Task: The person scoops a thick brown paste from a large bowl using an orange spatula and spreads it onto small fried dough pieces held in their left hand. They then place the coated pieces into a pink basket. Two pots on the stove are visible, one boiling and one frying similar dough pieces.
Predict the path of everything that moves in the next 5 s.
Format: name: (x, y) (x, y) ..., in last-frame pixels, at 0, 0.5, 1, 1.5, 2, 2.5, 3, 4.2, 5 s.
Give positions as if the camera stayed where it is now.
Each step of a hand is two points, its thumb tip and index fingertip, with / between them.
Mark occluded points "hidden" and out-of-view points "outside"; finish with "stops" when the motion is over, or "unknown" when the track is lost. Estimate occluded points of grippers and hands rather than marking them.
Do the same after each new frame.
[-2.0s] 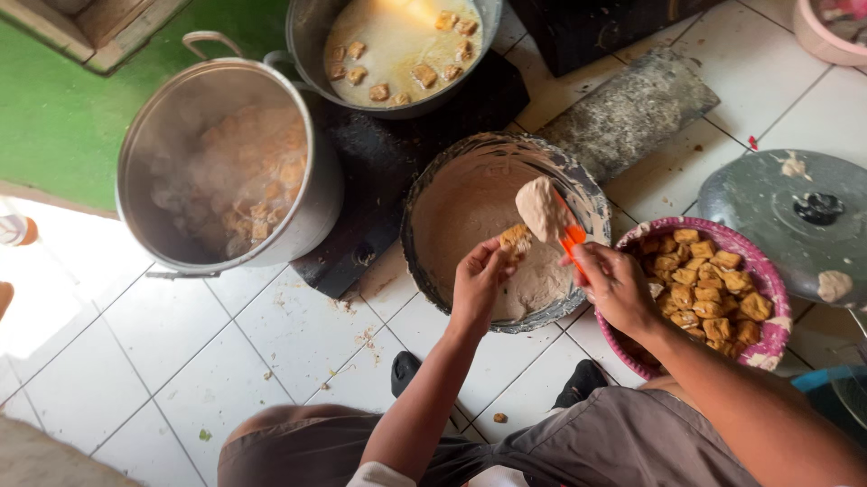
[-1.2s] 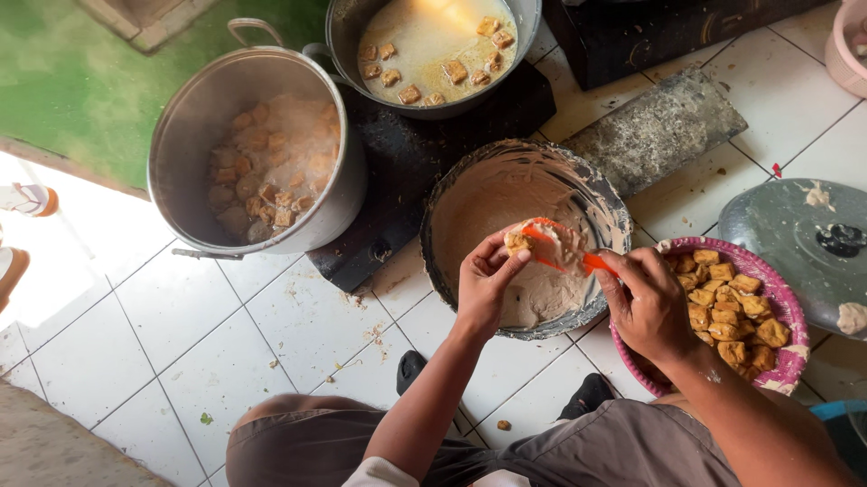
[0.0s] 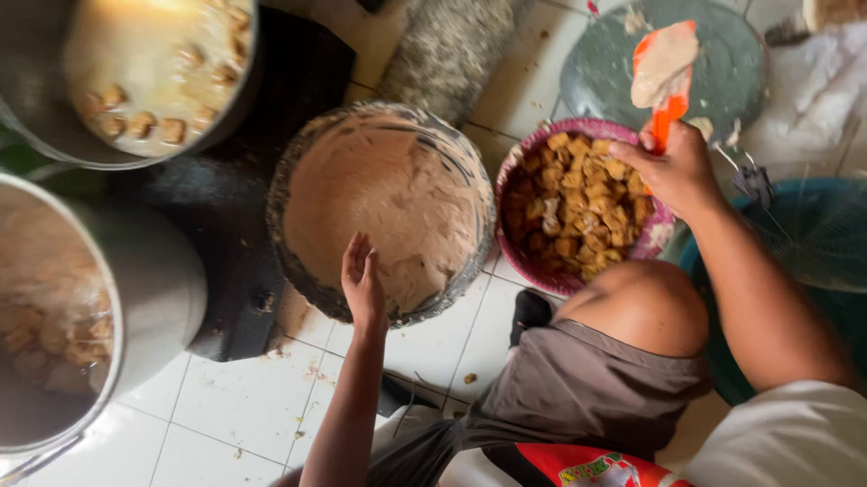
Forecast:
orange spatula: (667, 92) (619, 140) (471, 170) (444, 208) (447, 206) (426, 253) (427, 251) (435, 245) (631, 150)
fried dough piece: hidden hidden (450, 262) (430, 281) (409, 268) (408, 276) (368, 286) (349, 254) hidden
left hand: (372, 255)/(360, 237) (412, 270)/(414, 251) (446, 272)/(451, 237) (436, 285)/(433, 269) (403, 275)/(414, 270) (402, 305)/(399, 269) (381, 297)/(364, 275) (346, 255)/(356, 245) (372, 272)/(363, 260)
right hand: (615, 149)/(645, 150) (590, 188)/(609, 177) (467, 246)/(477, 226) (438, 281)/(441, 260) (446, 262)/(451, 259) (447, 274)/(433, 253) (453, 256)/(429, 223) (463, 277)/(435, 258) (612, 188)/(611, 184)

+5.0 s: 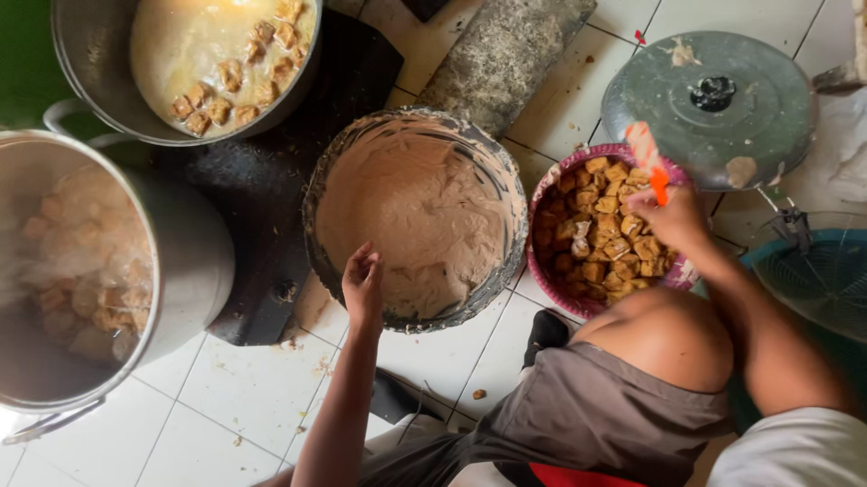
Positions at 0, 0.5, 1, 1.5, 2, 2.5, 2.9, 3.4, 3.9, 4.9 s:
orange spatula: (652, 165) (577, 173) (449, 208) (473, 280) (449, 257) (454, 226) (464, 240) (439, 248) (467, 233) (449, 242)
fried dough piece: hidden hidden (447, 272) (363, 280) (393, 268) (451, 278) (396, 259) (393, 274) (348, 278) (336, 231)
left hand: (379, 259)/(371, 246) (420, 279)/(419, 263) (428, 260)/(440, 258) (353, 280)/(357, 261) (387, 269)/(385, 268) (424, 277)/(439, 279) (385, 264)/(391, 273) (408, 296)/(390, 288) (368, 276)/(313, 261) (340, 226)/(336, 218)
right hand: (628, 201)/(627, 197) (576, 198)/(595, 188) (465, 251)/(475, 241) (497, 267)/(494, 268) (478, 288)/(477, 283) (466, 270)/(471, 276) (488, 259)/(476, 278) (467, 262)/(458, 240) (498, 251)/(492, 228) (480, 258)/(458, 278)

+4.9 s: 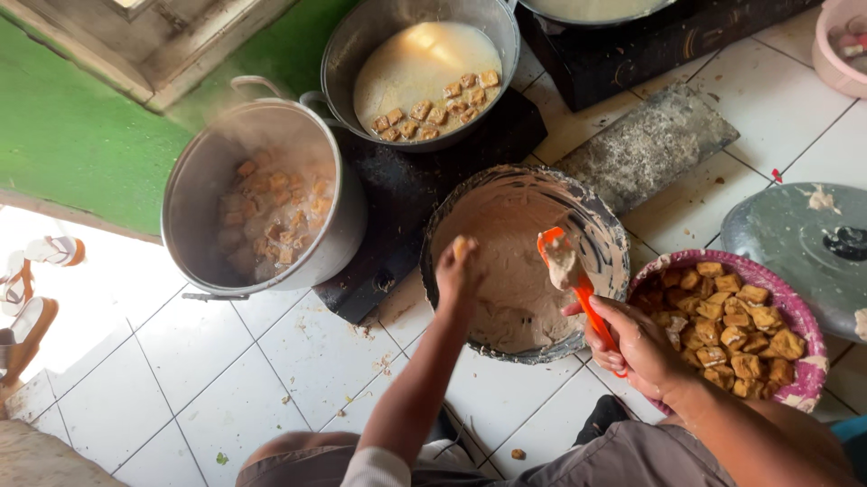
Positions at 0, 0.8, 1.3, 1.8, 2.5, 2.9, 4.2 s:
orange spatula: (573, 279) (791, 290) (784, 280) (636, 230) (577, 274) (556, 295) (570, 270)
fried dough piece: hidden hidden (736, 301) (573, 290) (525, 291) (527, 306) (481, 260)
left hand: (469, 243)/(464, 238) (481, 291)/(477, 275) (504, 296)/(507, 284) (564, 286)/(567, 285) (516, 289)/(521, 295) (521, 304)/(528, 290) (492, 268)/(494, 263)
right hand: (598, 301)/(567, 313) (738, 319)/(771, 336) (739, 308)/(759, 317) (590, 289)/(605, 278) (579, 300)/(557, 317) (574, 314)/(565, 276) (587, 305)/(575, 301)

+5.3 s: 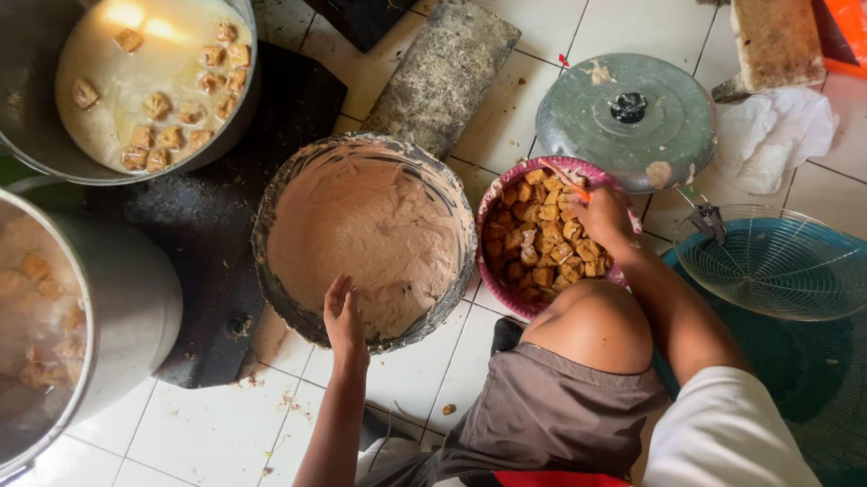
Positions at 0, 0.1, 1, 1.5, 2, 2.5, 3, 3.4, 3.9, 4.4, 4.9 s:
orange spatula: (570, 184) (556, 186) (416, 223) (432, 284) (401, 278) (392, 251) (405, 225) (367, 287) (377, 294) (354, 313) (371, 303)
fried dough piece: hidden hidden hidden (317, 323) (321, 323) (405, 312) (408, 306) (322, 317) (316, 314) (302, 310) (286, 307)
left hand: (353, 291)/(344, 276) (360, 293)/(353, 277) (408, 268)/(425, 261) (301, 320)/(314, 314) (311, 327)/(316, 311) (400, 320)/(394, 300) (390, 299)/(399, 296) (328, 313)/(319, 294) (330, 331)/(285, 295) (266, 306)/(215, 269) (301, 314)/(183, 285)
right hand: (571, 207)/(574, 204) (560, 207)/(566, 207) (432, 271)/(433, 258) (446, 283)/(452, 279) (423, 302)/(433, 311) (411, 309)/(411, 302) (417, 290)/(422, 281) (411, 298)/(393, 286) (413, 301)/(406, 277) (397, 312)/(390, 292) (414, 305)/(407, 322)

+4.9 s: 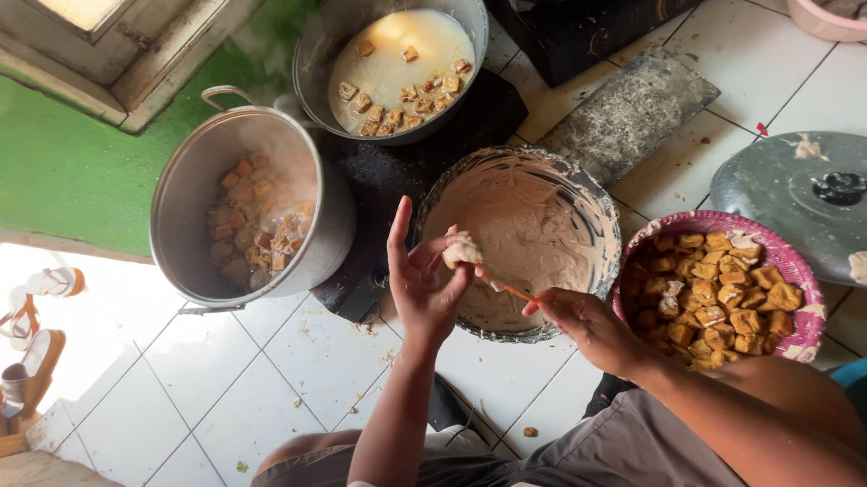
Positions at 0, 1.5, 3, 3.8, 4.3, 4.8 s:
orange spatula: (508, 287) (725, 281) (530, 287) (552, 260) (535, 284) (538, 288)
fried dough piece: hidden hidden (427, 283) (542, 310) (494, 269) (486, 285)
left hand: (468, 263)/(404, 207) (467, 286)/(460, 273) (416, 293)/(416, 275) (526, 309)/(533, 319) (492, 292)/(498, 279) (498, 305)/(490, 271)
right hand: (547, 299)/(531, 316) (698, 309)/(721, 311) (558, 312)/(557, 323) (555, 309)/(552, 307) (569, 302)/(560, 293) (572, 297)/(572, 280)

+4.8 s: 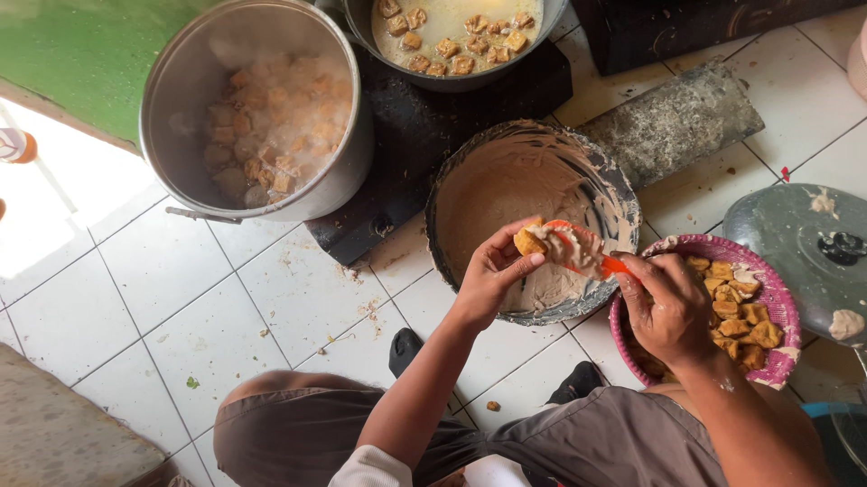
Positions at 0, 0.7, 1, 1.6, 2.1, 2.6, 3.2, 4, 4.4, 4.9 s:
orange spatula: (585, 256) (569, 264) (614, 234) (652, 208) (643, 218) (634, 236) (607, 233) (586, 251) (596, 254) (562, 270)
fried dough piece: (531, 239) (485, 209) (470, 203) hidden hidden hidden hidden hidden hidden hidden
fried dough piece: hidden hidden hidden hidden hidden (608, 309) (585, 286) (562, 242) (549, 246) (507, 220)
left hand: (539, 262)/(538, 227) (497, 226)/(489, 206) (476, 202)/(477, 204) (614, 338)/(621, 326) (653, 333)/(650, 324) (610, 300)/(610, 299) (569, 276)/(578, 283) (556, 258)/(565, 237) (558, 271)/(548, 231) (501, 225)/(504, 208)
right hand: (620, 272)/(624, 255) (596, 287)/(572, 301) (640, 265)/(605, 270) (675, 245)/(638, 248) (661, 250)/(628, 255) (633, 275)/(629, 284) (601, 275)/(601, 279) (611, 275)/(600, 265) (619, 273)/(620, 256) (599, 286)/(601, 268)

